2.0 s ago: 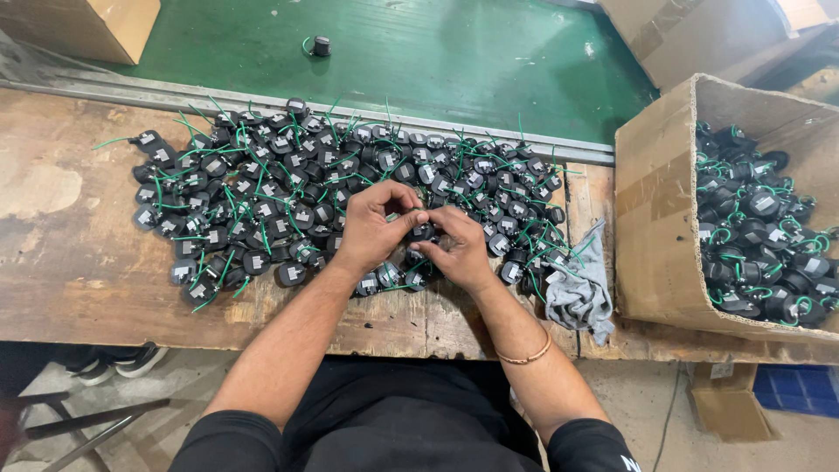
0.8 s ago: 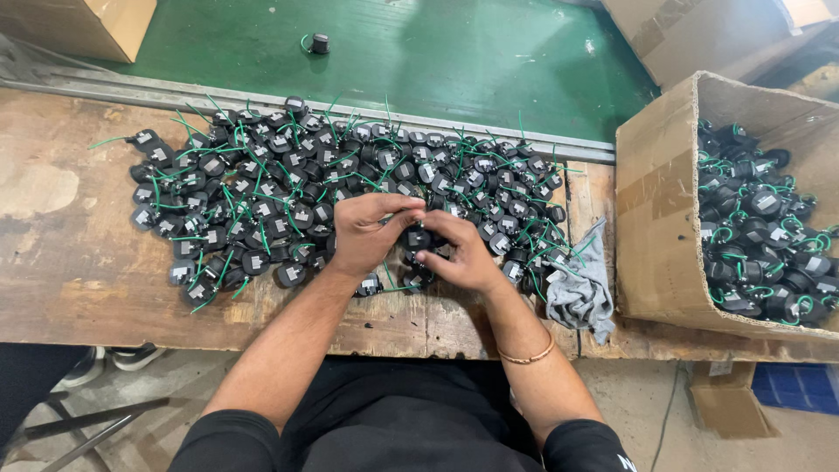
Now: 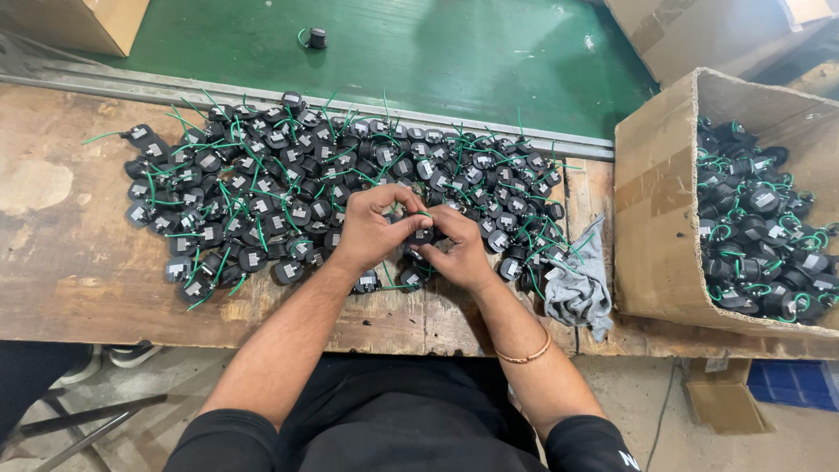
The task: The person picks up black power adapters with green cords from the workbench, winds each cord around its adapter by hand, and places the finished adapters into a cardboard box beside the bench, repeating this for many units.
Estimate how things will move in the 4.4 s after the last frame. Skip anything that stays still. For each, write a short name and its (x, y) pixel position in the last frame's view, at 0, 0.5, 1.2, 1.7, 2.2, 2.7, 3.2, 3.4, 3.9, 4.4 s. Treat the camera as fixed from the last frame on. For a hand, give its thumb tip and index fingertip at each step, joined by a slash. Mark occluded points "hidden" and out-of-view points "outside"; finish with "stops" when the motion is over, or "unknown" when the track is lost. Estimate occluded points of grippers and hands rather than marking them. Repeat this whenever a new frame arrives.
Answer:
black adapter with green cord: (422, 233) (438, 231) (475, 216) hidden hidden hidden hidden hidden hidden hidden
black adapter with green cord: hidden hidden hidden hidden hidden (426, 235) (417, 234) (430, 229) (428, 229) (448, 223)
left hand: (428, 222)/(414, 214) (412, 207)/(403, 204) (430, 235)/(422, 226) (423, 279)/(433, 251) (421, 261)/(438, 240) (413, 228)/(423, 221) (415, 212)/(411, 206) (416, 213)/(419, 203) (425, 218)/(412, 208) (428, 238)/(417, 224)
right hand: (416, 246)/(419, 220) (429, 249)/(429, 218) (481, 219)/(502, 180) (697, 166)/(728, 148) (591, 168)/(600, 156) (474, 204)/(474, 193) (414, 253)/(417, 204) (423, 244)/(427, 214) (427, 241)/(431, 214) (433, 233)/(449, 206)

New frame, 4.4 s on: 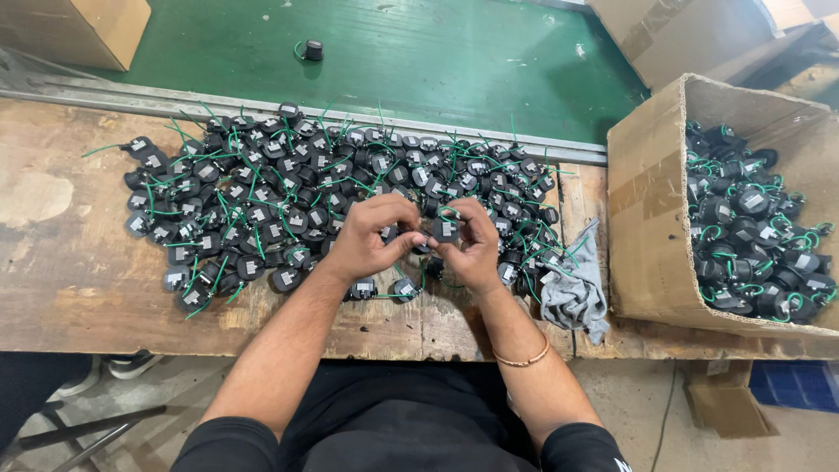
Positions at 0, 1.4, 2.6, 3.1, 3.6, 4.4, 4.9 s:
black adapter with green cord: (444, 229) (465, 225) hidden hidden hidden hidden hidden
black adapter with green cord: (404, 290) (419, 259) (418, 245) (475, 215) (462, 223) hidden hidden
black adapter with green cord: hidden hidden hidden hidden (402, 226) (418, 245) (423, 239)
left hand: (424, 244)/(413, 230) (420, 255)/(417, 245) (423, 236)/(411, 228) (416, 228)/(413, 194) (392, 223)/(406, 202) (414, 226)/(415, 215) (422, 233)/(414, 224)
right hand: (430, 239)/(445, 213) (444, 228)/(450, 206) (410, 253)/(419, 226) (457, 220)/(474, 186) (452, 218)/(449, 207) (410, 263)/(417, 231) (416, 253)/(424, 226)

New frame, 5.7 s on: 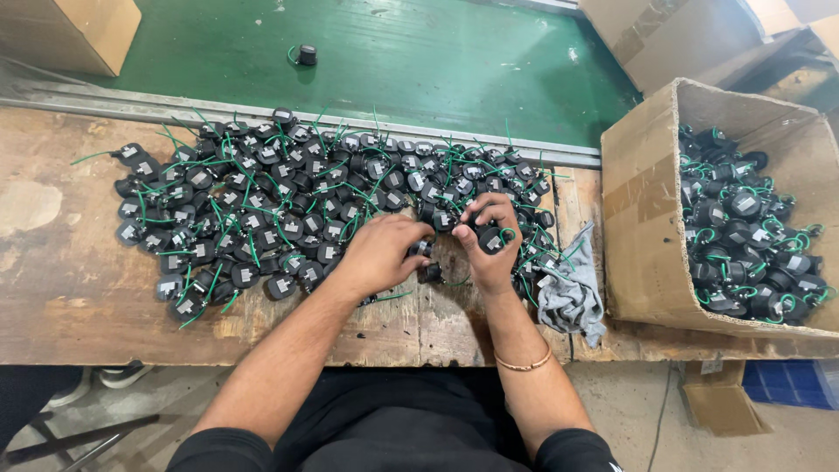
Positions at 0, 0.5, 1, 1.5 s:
black adapter with green cord: (489, 237) (448, 253) (449, 252) (443, 257)
left hand: (427, 264)/(429, 233) (414, 232)/(415, 215) (411, 232)/(418, 221) (417, 237)/(405, 232)
right hand: (455, 227)/(477, 224) (414, 257)/(425, 216) (412, 255)/(428, 225) (411, 257)/(420, 229)

